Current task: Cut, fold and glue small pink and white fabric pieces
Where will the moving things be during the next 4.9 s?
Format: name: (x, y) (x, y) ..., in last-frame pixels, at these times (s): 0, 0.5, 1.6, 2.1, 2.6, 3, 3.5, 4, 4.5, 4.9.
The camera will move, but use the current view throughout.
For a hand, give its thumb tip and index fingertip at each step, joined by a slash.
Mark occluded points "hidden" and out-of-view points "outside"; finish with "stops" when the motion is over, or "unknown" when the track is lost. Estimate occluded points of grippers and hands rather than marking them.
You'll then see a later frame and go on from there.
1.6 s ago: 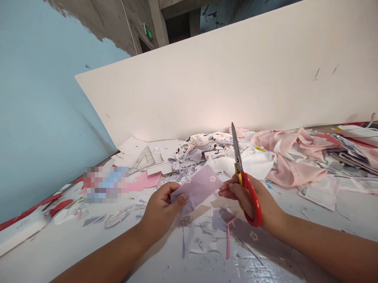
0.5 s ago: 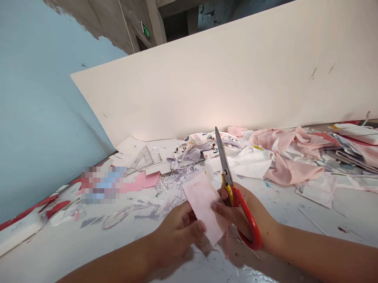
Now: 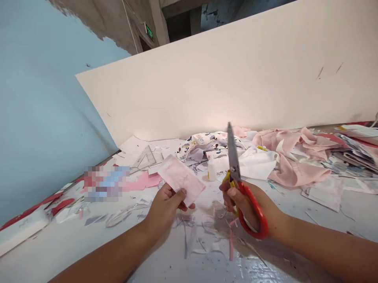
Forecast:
red and yellow handled scissors: (239, 182) (231, 198) (226, 199) stops
small pink fabric piece: (181, 179) (178, 179) (167, 176) (171, 180) (171, 182) (172, 181) (173, 181) (173, 180) (175, 184) (181, 188)
left hand: (185, 187)/(185, 187) (184, 185)/(182, 187) (180, 182)/(180, 195) (182, 185)/(184, 198) (183, 186)/(186, 199) (182, 185)/(181, 204) (181, 187)/(182, 207) (180, 187)/(182, 206) (184, 188)/(188, 209) (190, 192)/(193, 214)
right hand: (227, 188)/(227, 199) (225, 216)/(234, 208) (221, 216)/(232, 206) (223, 216)/(231, 208) (221, 212)/(230, 209) (225, 212)/(231, 211) (226, 210)/(231, 215) (227, 211)/(231, 216) (220, 211)/(233, 212) (219, 216)/(232, 213)

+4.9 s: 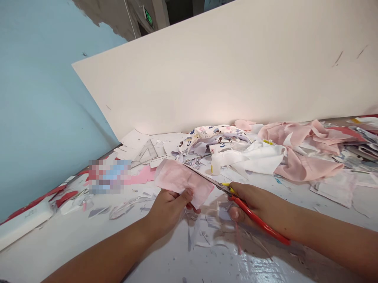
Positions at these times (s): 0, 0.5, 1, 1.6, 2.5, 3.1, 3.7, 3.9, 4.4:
red and yellow handled scissors: (233, 196) (232, 196) (231, 196) (230, 199) (236, 188) (235, 191) (235, 195) (237, 195) hidden
small pink fabric piece: (184, 182) (185, 182) (185, 182) (190, 189) (185, 181) (180, 178) (175, 177) (175, 177) (171, 175)
left hand: (195, 187)/(197, 208) (196, 188)/(197, 210) (195, 188)/(198, 209) (199, 195)/(202, 219) (193, 189)/(196, 201) (190, 186)/(191, 203) (184, 183)/(184, 200) (181, 188)/(169, 203) (174, 189)/(167, 199)
right hand: (225, 211)/(238, 208) (232, 208)/(241, 214) (229, 209)/(240, 211) (226, 213)/(236, 210) (226, 194)/(234, 202) unknown

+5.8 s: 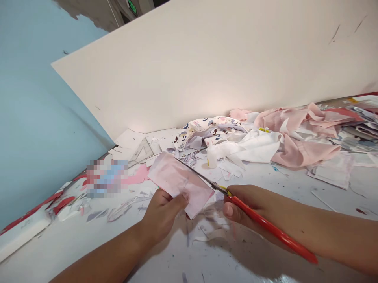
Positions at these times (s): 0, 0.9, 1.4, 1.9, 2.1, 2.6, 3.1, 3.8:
red and yellow handled scissors: (233, 198) (228, 200) (227, 201) (226, 203) (233, 195) (239, 173) (245, 170) (233, 180)
small pink fabric piece: (180, 182) (187, 193) (188, 195) (190, 199) (189, 197) (205, 215) (201, 181) (174, 161)
left hand: (188, 193)/(189, 207) (196, 200)/(195, 223) (195, 202)/(198, 221) (196, 204)/(199, 209) (198, 206)/(199, 212) (196, 210)/(196, 213) (192, 188)/(191, 189) (173, 172)/(166, 173)
right hand: (220, 217)/(237, 225) (226, 210)/(237, 216) (227, 212)/(232, 222) (223, 221)/(235, 216) (222, 209)/(234, 212) (225, 192)/(231, 195) (227, 180)/(234, 191) (223, 190)/(224, 186)

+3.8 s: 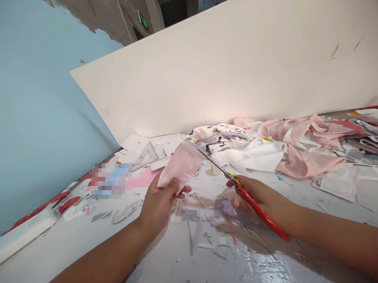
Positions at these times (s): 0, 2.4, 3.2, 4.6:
small pink fabric piece: (181, 166) (187, 171) (187, 170) (192, 175)
left hand: (180, 177)/(173, 178) (182, 180)/(179, 184) (181, 181)/(179, 184) (186, 186)/(181, 190)
right hand: (228, 197)/(229, 193) (233, 190)/(236, 201) (230, 191)/(244, 202) (236, 195)/(233, 199)

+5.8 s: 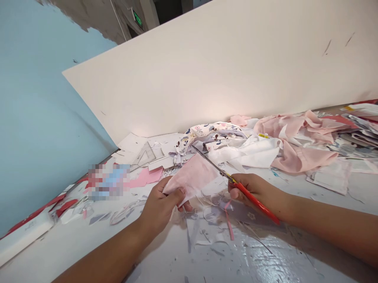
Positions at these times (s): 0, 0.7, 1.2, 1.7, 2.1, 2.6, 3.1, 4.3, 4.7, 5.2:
small pink fabric piece: (191, 177) (182, 170) (184, 171) (185, 172) (187, 173) (183, 172) (184, 173) (184, 172) (188, 174) (190, 178)
left hand: (185, 188)/(182, 188) (177, 181)/(170, 173) (178, 181)/(172, 176) (179, 182)/(173, 179) (179, 183)/(173, 180) (177, 181)/(169, 175) (178, 182)/(172, 180) (178, 183)/(174, 179) (181, 184)/(177, 180) (184, 187)/(180, 182)
right hand: (226, 192)/(238, 198) (230, 193)/(226, 194) (225, 193)/(226, 196) (227, 191)/(229, 197) (228, 191)/(236, 199) (228, 201)/(235, 199) (226, 196)/(233, 199) (228, 199)/(240, 205) (227, 201)/(236, 202) (226, 196)/(238, 201)

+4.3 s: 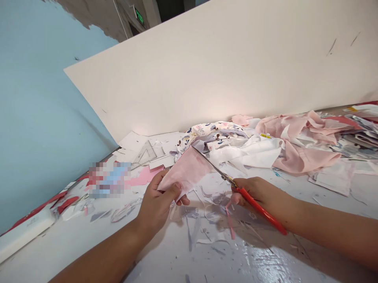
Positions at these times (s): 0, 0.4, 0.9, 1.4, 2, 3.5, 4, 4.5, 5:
red and yellow handled scissors: (235, 186) (237, 188) (237, 188) (236, 187) (237, 180) (233, 194) (232, 194) stops
small pink fabric piece: (186, 171) (189, 173) (191, 177) (191, 176) (214, 214) (168, 168) (167, 171) (169, 173) (170, 174)
left hand: (180, 181)/(176, 177) (182, 183)/(179, 179) (186, 186)/(181, 181) (186, 186)/(181, 182) (198, 202)/(197, 204) (179, 179)/(179, 190) (180, 181)/(184, 192) (182, 182)/(187, 191) (183, 183)/(186, 195)
right hand: (230, 198)/(242, 205) (229, 200)/(238, 201) (228, 195)/(240, 201) (226, 193)/(244, 202) (227, 200)/(242, 207) (226, 204)/(237, 198) (224, 206)/(234, 202) (225, 206)/(234, 205) (227, 204)/(235, 205)

